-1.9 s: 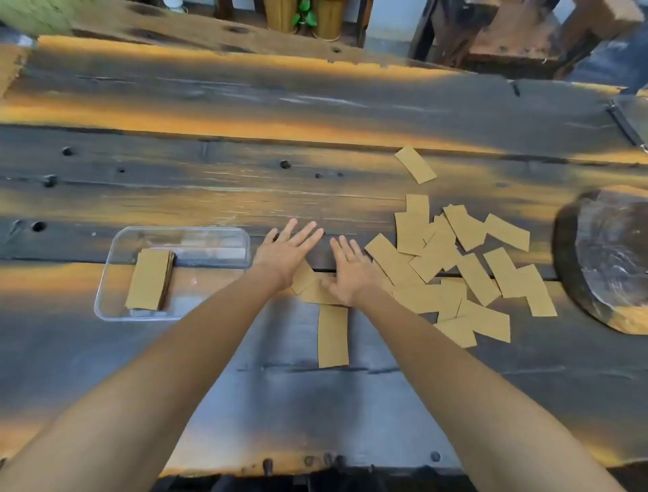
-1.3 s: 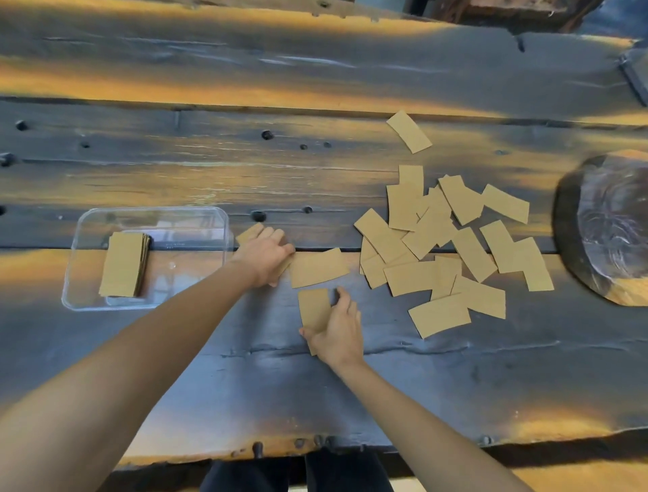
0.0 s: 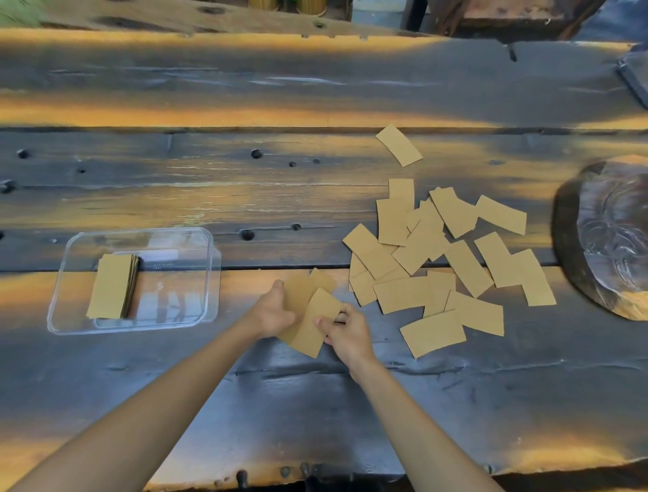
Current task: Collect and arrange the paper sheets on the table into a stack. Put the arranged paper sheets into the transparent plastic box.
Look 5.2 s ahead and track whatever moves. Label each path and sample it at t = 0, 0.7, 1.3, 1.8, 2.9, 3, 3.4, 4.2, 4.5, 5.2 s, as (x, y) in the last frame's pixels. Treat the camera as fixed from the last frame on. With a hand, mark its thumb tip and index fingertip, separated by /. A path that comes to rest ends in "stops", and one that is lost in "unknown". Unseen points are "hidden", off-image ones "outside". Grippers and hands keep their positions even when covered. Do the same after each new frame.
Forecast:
stack of brown paper sheets: (303, 304) (286, 310) (309, 312) (299, 317) (299, 310) (297, 310) (261, 300) (170, 281) (165, 280) (150, 277)
left hand: (297, 315)/(288, 297) (301, 293)/(301, 302) (300, 327)/(301, 323) (276, 292)/(283, 308) (266, 286)/(277, 284) (271, 288)/(282, 287) (257, 301)/(257, 292) (103, 287)/(106, 271) (107, 287)/(104, 271) (122, 268)/(124, 257)
right hand: (315, 321)/(323, 317) (332, 323)/(322, 314) (312, 309)/(316, 296) (326, 304)/(317, 296) (329, 280)/(319, 275) (326, 277)/(320, 269) (280, 236)/(270, 229) (164, 272)/(162, 271) (162, 275)/(161, 270) (130, 272)/(143, 270)

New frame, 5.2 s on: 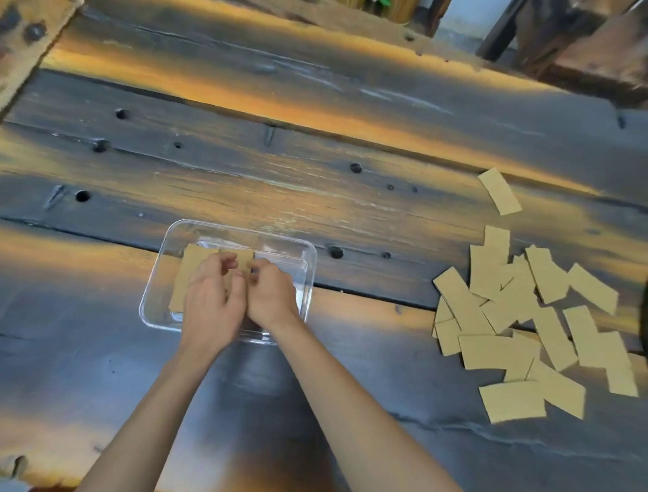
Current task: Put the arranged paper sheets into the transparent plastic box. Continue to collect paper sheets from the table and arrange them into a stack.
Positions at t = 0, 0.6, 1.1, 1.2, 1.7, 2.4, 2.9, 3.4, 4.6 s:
stack of brown paper sheets: (499, 191) (499, 191) (499, 191) (499, 191) (499, 191) (503, 192) (523, 193) (467, 207) (410, 319)
left hand: (237, 273)/(234, 258) (388, 301)/(384, 291) (458, 284)/(452, 229) (464, 277)/(461, 222) (476, 226)/(477, 183) (507, 190)/(489, 164) (527, 179)/(533, 180) (484, 188)/(481, 186) (407, 332)/(420, 319)
right hand: (236, 275)/(241, 272) (464, 345)/(462, 333) (529, 325)/(528, 299) (532, 315)/(533, 290) (520, 256)/(526, 242) (500, 225)/(520, 220) (520, 197)/(540, 189) (486, 238)/(513, 230) (425, 311)/(419, 314)

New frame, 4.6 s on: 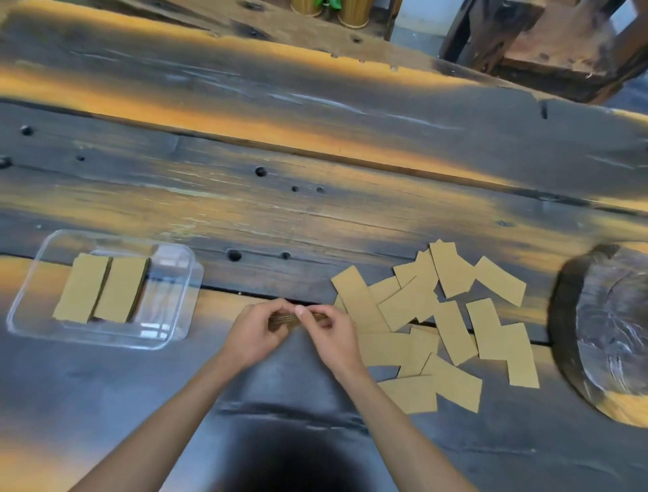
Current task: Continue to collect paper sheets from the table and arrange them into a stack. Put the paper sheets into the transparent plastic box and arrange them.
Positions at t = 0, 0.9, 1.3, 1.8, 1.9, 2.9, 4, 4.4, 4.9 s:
stack of brown paper sheets: (294, 318) (288, 349) (287, 356) (214, 360) (186, 346) (175, 281) stops
left hand: (284, 330)/(297, 316) (251, 334)/(256, 322) (257, 351)/(273, 346) (198, 382)/(201, 366) (165, 369)/(166, 355) (119, 293)/(132, 283) (92, 313)/(119, 258) (81, 313)/(112, 257) (90, 309)/(109, 252)
right hand: (298, 309)/(300, 312) (310, 339)/(296, 350) (308, 351)/(300, 364) (211, 342)/(209, 369) (175, 328)/(170, 341) (168, 285)/(175, 294) (148, 288)/(174, 287) (96, 328)/(170, 267) (109, 316)/(168, 262)

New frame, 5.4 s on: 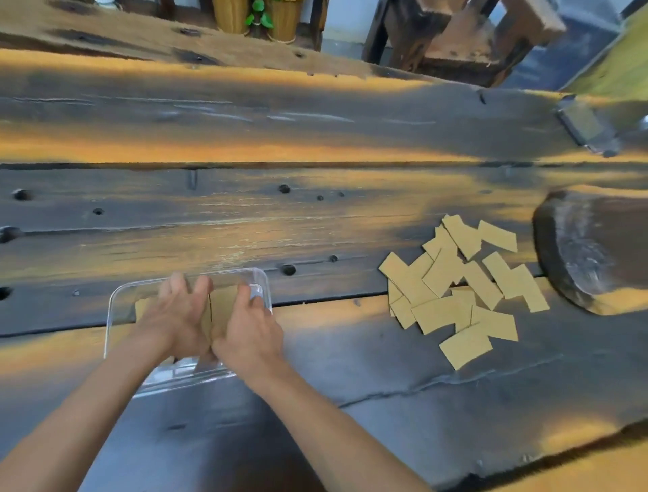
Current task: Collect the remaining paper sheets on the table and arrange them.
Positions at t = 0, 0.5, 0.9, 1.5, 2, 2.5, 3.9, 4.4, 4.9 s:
stack of brown paper sheets: (403, 276) (403, 276) (403, 276) (383, 281) (388, 289) (365, 293) (406, 288) (392, 308) (357, 334)
left hand: (218, 364)/(207, 297) (369, 331)/(353, 264) (420, 321)/(411, 258) (413, 319)/(412, 281) (389, 296)/(398, 288) (376, 263)/(379, 266) (411, 270)/(397, 254) (375, 313)/(383, 302) (324, 330)/(328, 322)
right hand: (219, 326)/(243, 285) (392, 307)/(416, 266) (438, 334)/(453, 280) (448, 327)/(442, 295) (432, 319)/(414, 272) (425, 324)/(428, 298) (422, 301)/(420, 280) (406, 308)/(404, 301) (370, 316)/(361, 324)

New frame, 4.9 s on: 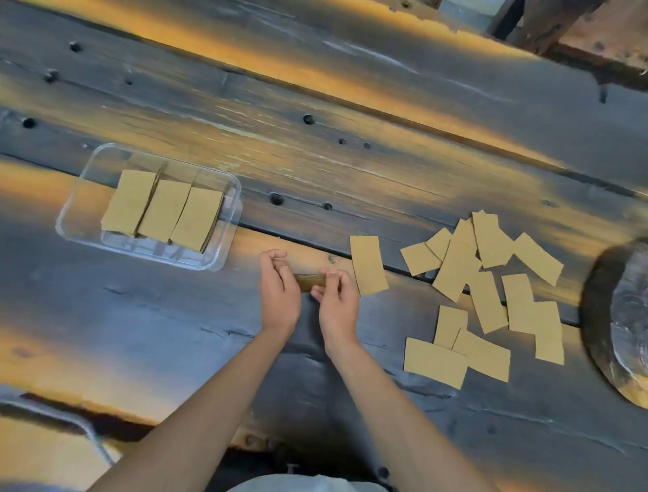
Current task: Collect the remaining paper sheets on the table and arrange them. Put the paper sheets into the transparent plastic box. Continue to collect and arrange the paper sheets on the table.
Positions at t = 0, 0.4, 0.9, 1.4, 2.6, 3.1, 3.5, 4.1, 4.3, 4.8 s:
stack of brown paper sheets: (309, 282) (299, 279) (300, 277) (228, 243) (123, 191) (126, 194) (133, 193) stops
left hand: (277, 263)/(285, 257) (266, 258)/(275, 255) (278, 257)/(284, 256) (218, 251)/(221, 254) (89, 174)/(87, 157) (92, 172)/(93, 159) (105, 141)/(95, 107) (324, 212)/(329, 174) (359, 226)/(366, 195) (432, 259)/(436, 229)
right hand: (334, 272)/(320, 275) (324, 265)/(310, 276) (324, 263)/(309, 275) (235, 210)/(234, 223) (126, 199)/(139, 201) (127, 200)/(145, 200) (155, 195)/(155, 193) (380, 268)/(376, 268) (421, 280)/(416, 279) (451, 266)/(489, 246)

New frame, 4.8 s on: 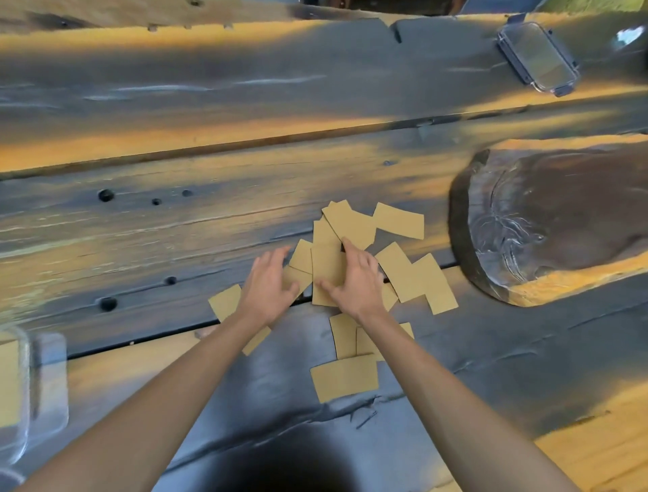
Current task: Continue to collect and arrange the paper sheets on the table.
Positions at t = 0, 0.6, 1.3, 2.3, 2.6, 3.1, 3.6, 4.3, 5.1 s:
stack of brown paper sheets: (295, 281) (265, 270) (244, 303) (218, 375) (227, 376) (246, 381) (254, 389) (278, 389) (261, 382)
brown paper sheet: (327, 275) (343, 273) (300, 308) hidden hidden hidden hidden hidden hidden
brown paper sheet: (390, 339) (390, 339) (390, 339) (390, 339) (390, 339) (395, 354) (388, 355) (278, 373) hidden
brown paper sheet: (344, 377) (344, 377) (344, 377) (344, 377) (346, 390) (351, 370) (354, 371) (354, 371) (357, 351)
left hand: (295, 284)/(288, 250) (270, 271)/(272, 273) (260, 301)/(273, 289) (219, 349)/(206, 323) (227, 348)/(226, 334) (250, 353)/(250, 339) (254, 353)/(262, 350) (282, 364)/(289, 343) (244, 344)/(257, 338)
right hand: (318, 278)/(346, 239) (331, 274)/(334, 274) (287, 319)/(280, 297) (302, 362)/(301, 335) (343, 381)/(369, 315) (356, 361)/(368, 331) (380, 379)/(382, 338) (263, 388)/(280, 354) (347, 374)/(378, 340)

